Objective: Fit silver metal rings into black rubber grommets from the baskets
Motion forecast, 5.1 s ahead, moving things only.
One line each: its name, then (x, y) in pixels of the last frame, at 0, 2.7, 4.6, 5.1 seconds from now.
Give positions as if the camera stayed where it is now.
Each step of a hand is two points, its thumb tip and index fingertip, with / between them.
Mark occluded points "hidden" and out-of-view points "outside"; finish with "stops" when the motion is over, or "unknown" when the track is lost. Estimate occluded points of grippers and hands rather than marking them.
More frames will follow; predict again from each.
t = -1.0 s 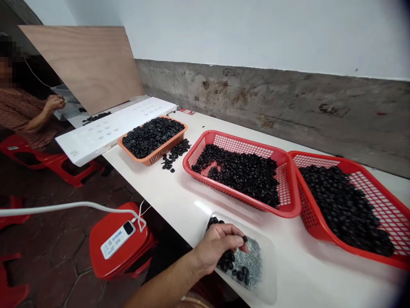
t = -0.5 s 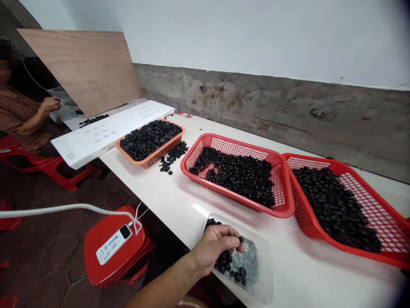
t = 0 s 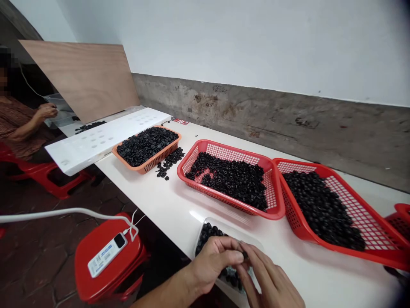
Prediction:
small black rubber grommet: (244, 254) (276, 238) stops
right hand: (245, 267)/(248, 242) (271, 234)/(277, 231) stops

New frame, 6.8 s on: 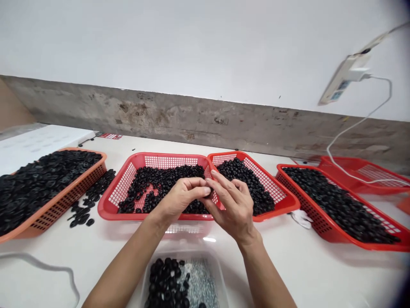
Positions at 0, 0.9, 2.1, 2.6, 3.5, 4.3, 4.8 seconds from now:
small black rubber grommet: (209, 192) (213, 192) (216, 199) (213, 198) (214, 197) (213, 192) (214, 193)
left hand: (211, 191)/(214, 195) (216, 192)/(217, 198) (218, 194)/(219, 203) (214, 195)/(213, 202) (216, 195)/(219, 200) (214, 191)/(223, 199) (216, 191)/(225, 197)

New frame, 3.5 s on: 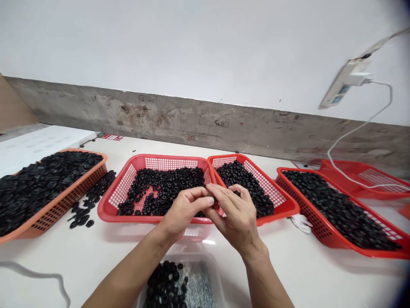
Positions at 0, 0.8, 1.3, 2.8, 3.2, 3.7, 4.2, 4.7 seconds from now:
left hand: (215, 199)/(218, 205) (213, 195)/(221, 204) (214, 195)/(223, 202) (216, 200)/(225, 205) (215, 199)/(219, 212) (214, 196)/(223, 200) (182, 170)/(213, 175) (200, 181)/(214, 175)
right hand: (207, 201)/(207, 187) (206, 198)/(207, 186) (206, 200)/(206, 191) (209, 199)/(206, 186) (206, 201)/(203, 194) (205, 200)/(203, 185) (283, 184)/(237, 159) (261, 183)/(208, 171)

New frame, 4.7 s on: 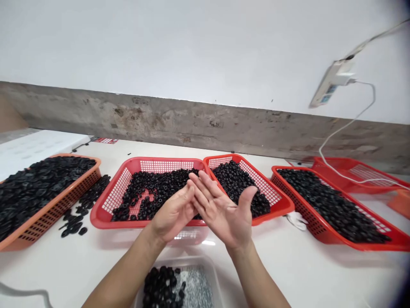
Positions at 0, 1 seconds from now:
left hand: (194, 184)/(209, 177) (174, 173)/(205, 172)
right hand: (255, 183)/(202, 173) (167, 231)/(180, 185)

